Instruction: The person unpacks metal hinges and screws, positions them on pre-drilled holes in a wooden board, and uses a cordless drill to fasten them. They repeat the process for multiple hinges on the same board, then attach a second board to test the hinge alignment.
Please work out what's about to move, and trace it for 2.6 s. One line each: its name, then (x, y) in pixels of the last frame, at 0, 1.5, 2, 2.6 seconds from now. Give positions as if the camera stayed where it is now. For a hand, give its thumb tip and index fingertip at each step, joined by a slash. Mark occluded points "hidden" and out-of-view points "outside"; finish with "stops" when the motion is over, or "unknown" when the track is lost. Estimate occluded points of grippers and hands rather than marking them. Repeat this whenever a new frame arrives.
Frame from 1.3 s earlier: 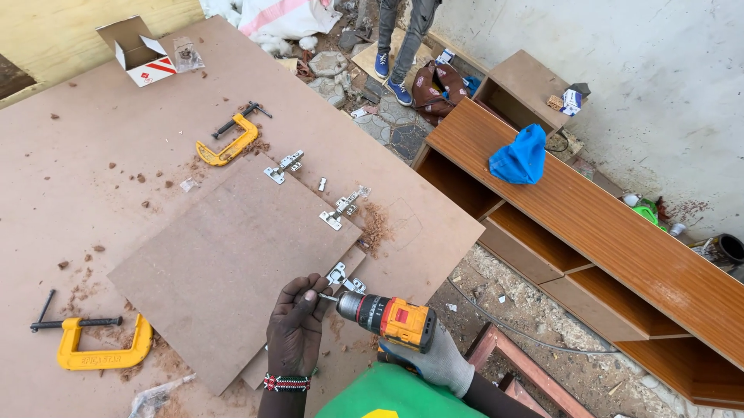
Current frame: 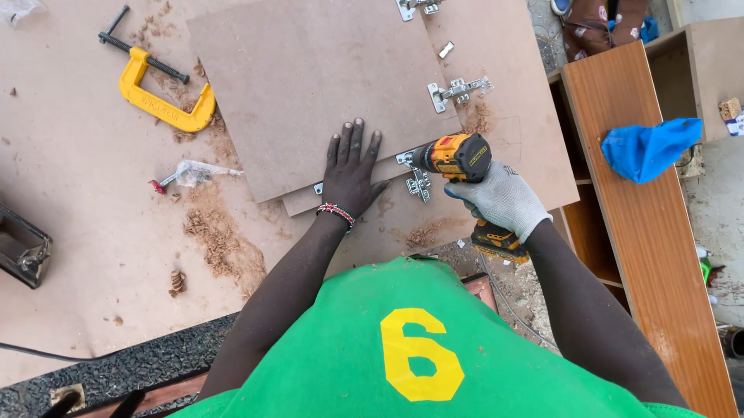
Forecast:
yellow and black cordless drill: (460, 160) (451, 146) (448, 143) (439, 146)
right hand: (448, 188)/(462, 196) (443, 178)/(453, 183) (440, 177)/(452, 182) (450, 168)/(456, 165)

